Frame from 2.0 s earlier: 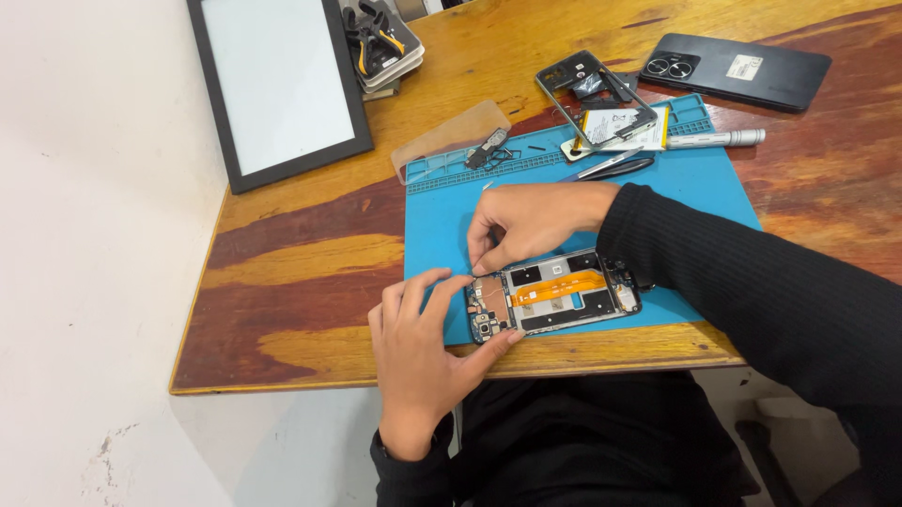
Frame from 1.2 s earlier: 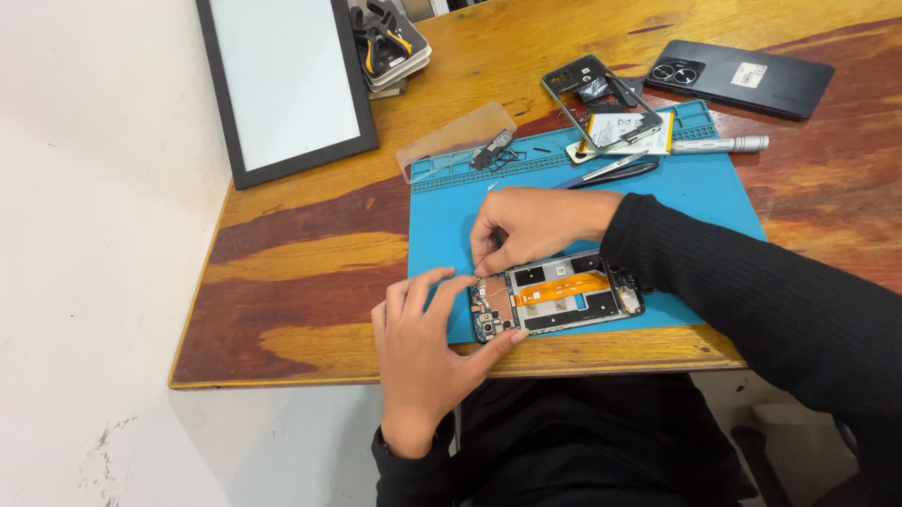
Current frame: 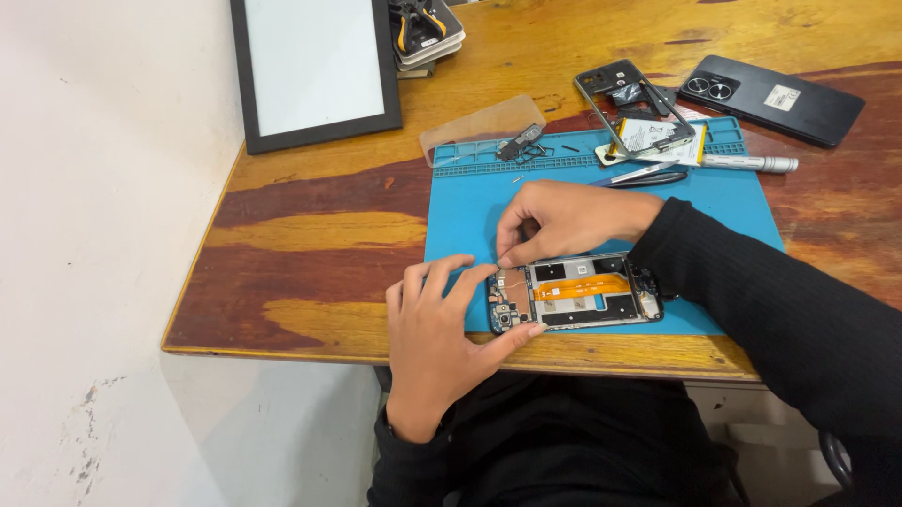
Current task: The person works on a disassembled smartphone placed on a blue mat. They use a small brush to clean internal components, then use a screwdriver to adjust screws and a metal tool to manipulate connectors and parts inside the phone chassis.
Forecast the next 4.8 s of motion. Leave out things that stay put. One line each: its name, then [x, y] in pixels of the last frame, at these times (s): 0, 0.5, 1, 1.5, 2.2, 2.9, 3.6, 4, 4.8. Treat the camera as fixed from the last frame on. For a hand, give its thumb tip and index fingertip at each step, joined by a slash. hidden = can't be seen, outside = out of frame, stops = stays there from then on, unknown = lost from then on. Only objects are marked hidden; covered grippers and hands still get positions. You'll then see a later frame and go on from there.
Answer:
left hand: [540, 331]/[490, 273] [540, 330]/[485, 272] [535, 328]/[476, 273] [534, 326]/[476, 271] [532, 325]/[477, 262] [529, 321]/[478, 264] [531, 321]/[480, 264] [530, 322]/[479, 262] [535, 319]/[475, 258]
right hand: [505, 268]/[510, 271] [501, 266]/[508, 269] [499, 265]/[507, 268] [499, 260]/[507, 264] [500, 256]/[506, 260] [543, 254]/[545, 253] [533, 254]/[527, 255] [517, 256]/[528, 256] [508, 259]/[529, 259]

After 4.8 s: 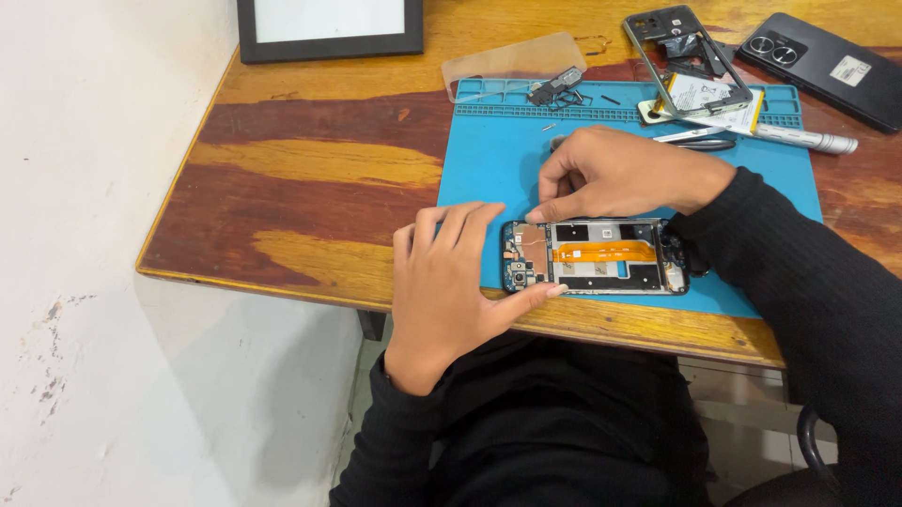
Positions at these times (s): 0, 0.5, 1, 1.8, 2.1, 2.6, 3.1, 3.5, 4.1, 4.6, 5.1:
left hand: [560, 289]/[500, 215] [544, 271]/[518, 223] [543, 274]/[517, 229] [542, 267]/[500, 226] [542, 267]/[506, 222] [544, 269]/[503, 226] [541, 269]/[496, 225] [541, 271]/[499, 224] [541, 269]/[506, 224] stops
right hand: [533, 222]/[553, 223] [532, 223]/[557, 219] [528, 224]/[532, 222] [518, 225]/[529, 230] [525, 217]/[528, 224] [536, 235]/[534, 221] [530, 244]/[532, 225] [534, 240]/[524, 219] [535, 232]/[525, 215] [547, 236]/[531, 221] [542, 239]/[535, 226]

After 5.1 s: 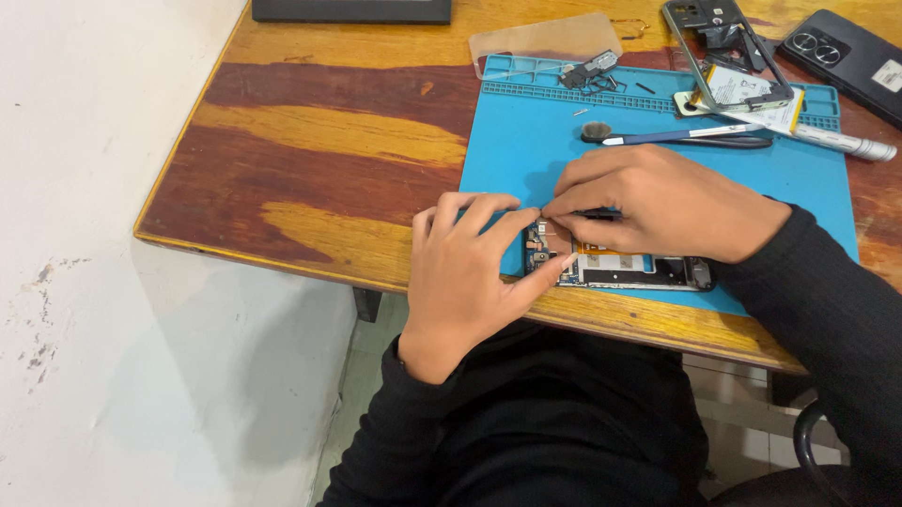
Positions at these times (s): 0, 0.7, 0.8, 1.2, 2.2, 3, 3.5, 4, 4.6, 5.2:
right hand: [565, 234]/[558, 220] [562, 230]/[549, 222] [565, 228]/[547, 218] [568, 228]/[550, 216] [567, 225]/[545, 214] [568, 225]/[547, 215] [576, 215]/[546, 207] [565, 211]/[550, 202] [569, 226]/[555, 216] [558, 220]/[549, 208]

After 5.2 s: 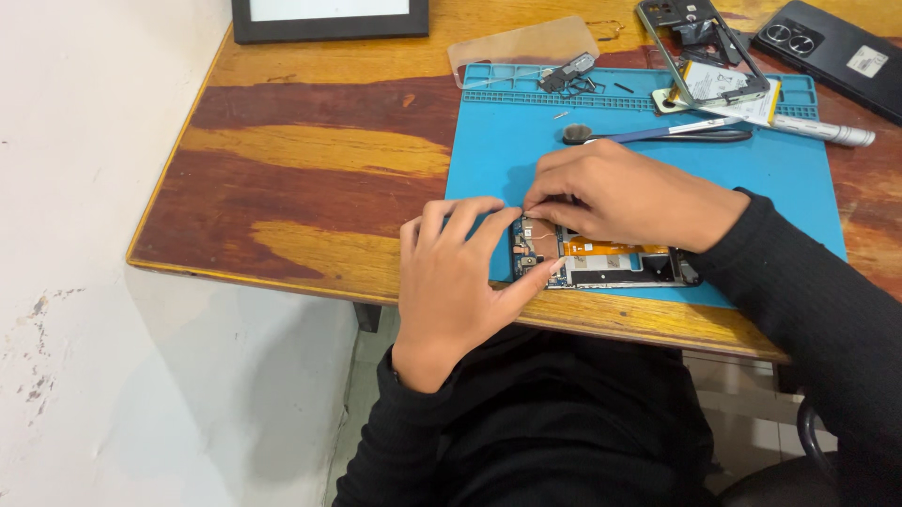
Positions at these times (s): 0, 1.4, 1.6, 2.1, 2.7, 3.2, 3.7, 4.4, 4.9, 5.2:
left hand: [556, 267]/[516, 215] [553, 268]/[528, 226] [550, 270]/[528, 225] [536, 250]/[521, 223] [527, 258]/[519, 221] [528, 265]/[523, 222] [527, 269]/[524, 226] [534, 265]/[509, 224] stops
right hand: [541, 220]/[532, 209] [545, 215]/[565, 197] [570, 235]/[559, 214] [584, 303]/[541, 220] [572, 306]/[537, 217] [576, 313]/[540, 221] [578, 314]/[548, 223] [573, 308]/[545, 226] [572, 295]/[544, 221] [571, 295]/[544, 220]

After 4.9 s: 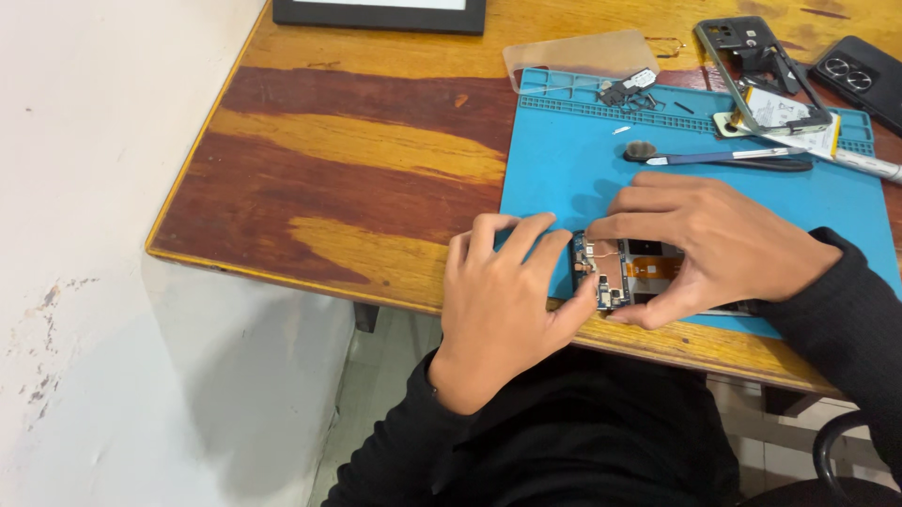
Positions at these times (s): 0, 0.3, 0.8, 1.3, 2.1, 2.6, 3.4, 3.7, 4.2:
left hand: [590, 283]/[562, 236] [590, 282]/[561, 236] [592, 284]/[564, 237] [603, 283]/[564, 233] [655, 209]/[641, 178] [641, 213]/[630, 183] [636, 212]/[624, 185] [633, 214]/[624, 189] [632, 219]/[625, 193]
right hand: [621, 315]/[595, 237] [621, 314]/[595, 235] [625, 315]/[602, 235] [635, 309]/[622, 222] [696, 220]/[678, 196] [676, 214]/[669, 206] [672, 217]/[668, 204] [674, 226]/[665, 212] [665, 224]/[645, 203]

